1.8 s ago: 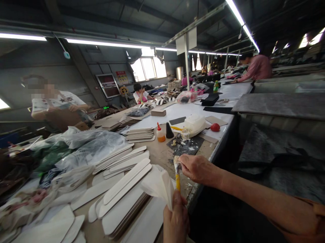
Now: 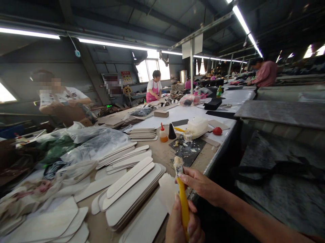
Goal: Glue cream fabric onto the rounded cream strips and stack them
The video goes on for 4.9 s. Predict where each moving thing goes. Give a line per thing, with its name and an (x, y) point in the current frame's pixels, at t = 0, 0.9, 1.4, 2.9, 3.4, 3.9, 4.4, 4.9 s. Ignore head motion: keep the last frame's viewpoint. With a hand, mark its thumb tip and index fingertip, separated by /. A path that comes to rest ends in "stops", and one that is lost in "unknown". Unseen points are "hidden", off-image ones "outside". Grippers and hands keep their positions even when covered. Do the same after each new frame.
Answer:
yellow-handled glue brush: (181, 192) (208, 178) (202, 197) (254, 216) (275, 190) (265, 163) (216, 152) (186, 148)
bunch of cream fabric strips: (169, 192) (165, 192) (169, 193) (212, 191) (217, 188) (223, 184) (200, 162) (185, 160)
left hand: (175, 195)/(196, 208) (183, 190)/(185, 211) (195, 197)/(190, 201) (223, 203)/(218, 209) unknown
right hand: (178, 175)/(178, 182) (202, 165)/(200, 174) (204, 199)/(209, 216) (264, 219)/(257, 231) (288, 192)/(280, 200) (272, 161)/(270, 172) (219, 148)/(221, 162) (186, 146)/(183, 156)

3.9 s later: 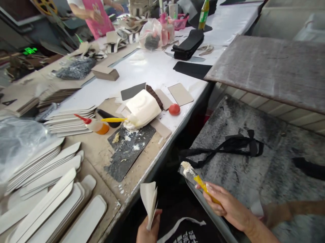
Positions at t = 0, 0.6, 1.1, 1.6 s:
yellow-handled glue brush: (199, 182) (140, 179) (102, 172) (62, 209)
bunch of cream fabric strips: (149, 202) (115, 197) (83, 212) (40, 232)
left hand: (161, 214)/(160, 215) (123, 204)/(134, 206) unknown
right hand: (205, 187)/(199, 193) (143, 175)/(140, 197) (96, 176)/(99, 183) (87, 203)/(82, 194)

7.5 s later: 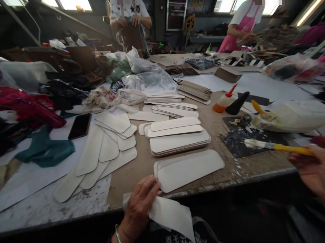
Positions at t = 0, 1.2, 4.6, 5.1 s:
yellow-handled glue brush: (279, 147) (211, 179) (296, 199) (204, 219)
single cream fabric strip: hidden hidden (271, 234) (194, 240)
left hand: (155, 191)/(160, 185) (157, 203)/(163, 193) unknown
right hand: (303, 142)/(310, 148) (216, 175)/(213, 175) (266, 196)/(254, 196) (194, 227)/(204, 240)

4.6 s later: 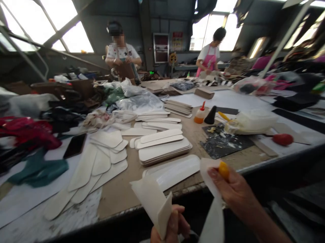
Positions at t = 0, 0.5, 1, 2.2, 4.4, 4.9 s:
yellow-handled glue brush: (224, 171) (176, 207) (179, 199) (164, 172) (196, 157) (220, 160)
bunch of cream fabric strips: hidden hidden (121, 210) (154, 219) hidden hidden
single cream fabric strip: (213, 199) (171, 228) (170, 212) (172, 179) (168, 178) (172, 179)
right hand: (206, 172)/(208, 179) (168, 214)/(177, 224) (166, 206)/(178, 212) (161, 177)/(167, 181) (194, 162)/(196, 164) (200, 157)/(203, 158)

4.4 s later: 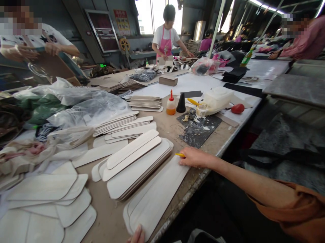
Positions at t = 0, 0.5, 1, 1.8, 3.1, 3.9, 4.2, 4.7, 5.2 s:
yellow-handled glue brush: (182, 156) (205, 151) (199, 156) (188, 166) (193, 177) (189, 165) (167, 137) (179, 141) (149, 195)
bunch of cream fabric strips: hidden hidden outside outside outside outside (52, 203) (61, 223) outside
rounded cream strip: (157, 196) (157, 196) (156, 200) (152, 214) (147, 203) (139, 191) (118, 154) (130, 159) (130, 159)
single cream fabric strip: (158, 196) (163, 194) (160, 198) (155, 212) (150, 200) (141, 191) (119, 155) (130, 159) (130, 159)
right hand: (181, 163)/(183, 163) (185, 155)/(188, 153) unknown

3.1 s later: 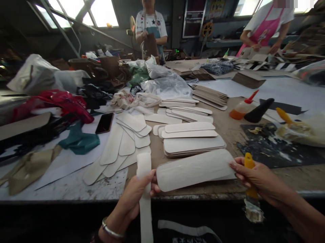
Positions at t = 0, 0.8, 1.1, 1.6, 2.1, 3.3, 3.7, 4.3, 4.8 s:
yellow-handled glue brush: (251, 186) (251, 172) (238, 133) (255, 144) (204, 165) (236, 181) (230, 185) (225, 172) (240, 181)
bunch of cream fabric strips: (145, 179) (146, 156) (147, 129) (143, 143) (163, 204) (177, 203) (175, 203) (173, 203) (170, 199)
rounded cream strip: (196, 170) (192, 159) (187, 125) (187, 134) stops
single cream fabric strip: (196, 171) (192, 160) (186, 126) (187, 134) stops
left hand: (159, 170)/(158, 177) (160, 158)/(157, 175) (158, 124)/(155, 133) (156, 147)/(154, 151) (157, 193)/(169, 183) (161, 189)/(173, 183) unknown
right hand: (227, 162)/(234, 167) (225, 152)/(230, 161) (216, 120)/(224, 129) (241, 126)/(236, 139) (201, 158)/(203, 162) (232, 180)/(226, 175) (227, 187)/(216, 177) (222, 173)/(218, 170) (240, 179)/(235, 176)

